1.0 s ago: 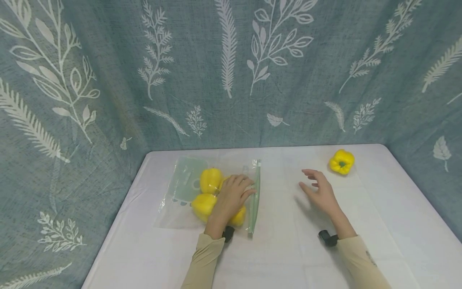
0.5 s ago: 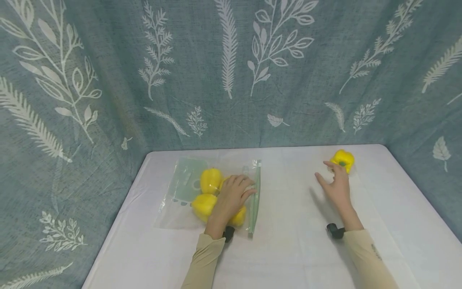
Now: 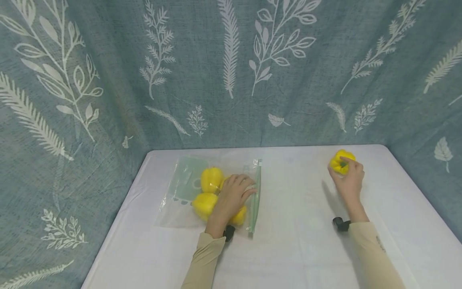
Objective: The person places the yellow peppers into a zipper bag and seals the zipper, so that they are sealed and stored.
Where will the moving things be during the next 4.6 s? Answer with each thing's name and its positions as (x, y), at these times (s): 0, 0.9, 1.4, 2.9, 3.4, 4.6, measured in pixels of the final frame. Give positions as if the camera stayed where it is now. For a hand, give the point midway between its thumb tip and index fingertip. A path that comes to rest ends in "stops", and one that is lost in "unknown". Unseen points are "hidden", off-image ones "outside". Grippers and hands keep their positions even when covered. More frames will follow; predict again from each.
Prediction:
yellow bell pepper: (342, 161) (342, 161) (341, 161) (335, 161) (326, 165) (302, 174)
right hand: (323, 163) (329, 156) (328, 156) (322, 158) (312, 162) (288, 171)

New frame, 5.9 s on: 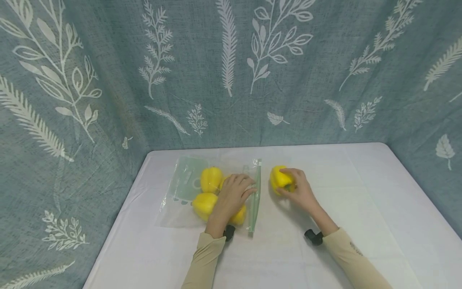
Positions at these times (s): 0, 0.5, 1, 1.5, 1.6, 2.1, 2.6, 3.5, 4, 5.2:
yellow bell pepper: (282, 180) (273, 184) (266, 190) (259, 197) (258, 198) (258, 199) (257, 202) (249, 205) (247, 206) (241, 210)
right hand: (269, 179) (261, 184) (254, 190) (248, 193) (248, 193) (251, 193) (252, 196) (250, 197) (247, 198) (244, 203)

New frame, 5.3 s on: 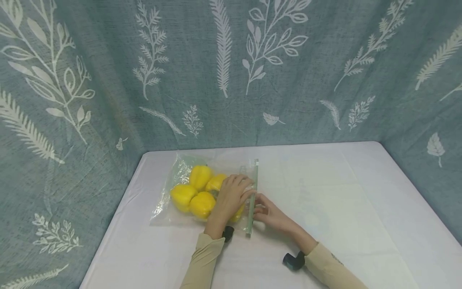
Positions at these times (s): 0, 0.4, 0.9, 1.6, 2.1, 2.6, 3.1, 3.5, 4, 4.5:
left hand: (245, 184) (245, 184) (243, 183) (240, 176) (240, 164) (240, 161) stops
right hand: (241, 203) (245, 197) (250, 189) (250, 175) (250, 169) (249, 165) (248, 164) (247, 163) stops

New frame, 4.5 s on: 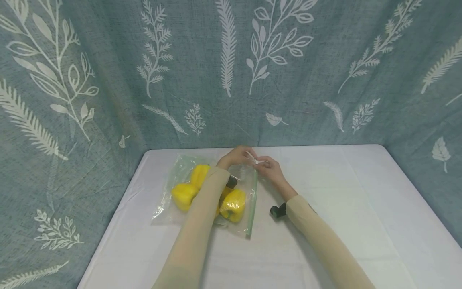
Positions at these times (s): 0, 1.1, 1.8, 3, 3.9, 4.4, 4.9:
right hand: (246, 162) (246, 164) (245, 167) (244, 171) (245, 175) stops

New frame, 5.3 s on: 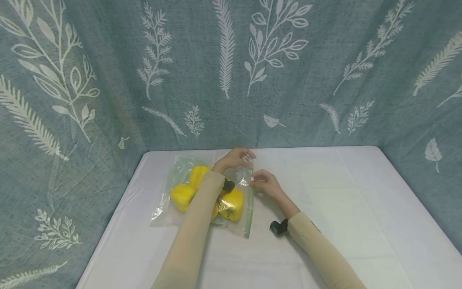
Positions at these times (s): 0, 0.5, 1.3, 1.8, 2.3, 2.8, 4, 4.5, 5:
right hand: (242, 179) (242, 181) (241, 184) (240, 187) (240, 190) (240, 191) (238, 197) (238, 201) (238, 204)

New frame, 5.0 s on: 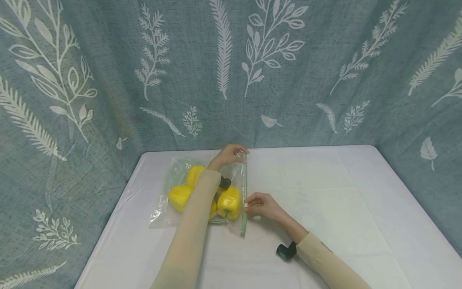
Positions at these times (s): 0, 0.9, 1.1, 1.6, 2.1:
right hand: (236, 205) (237, 215) (236, 218) (237, 224) (238, 226)

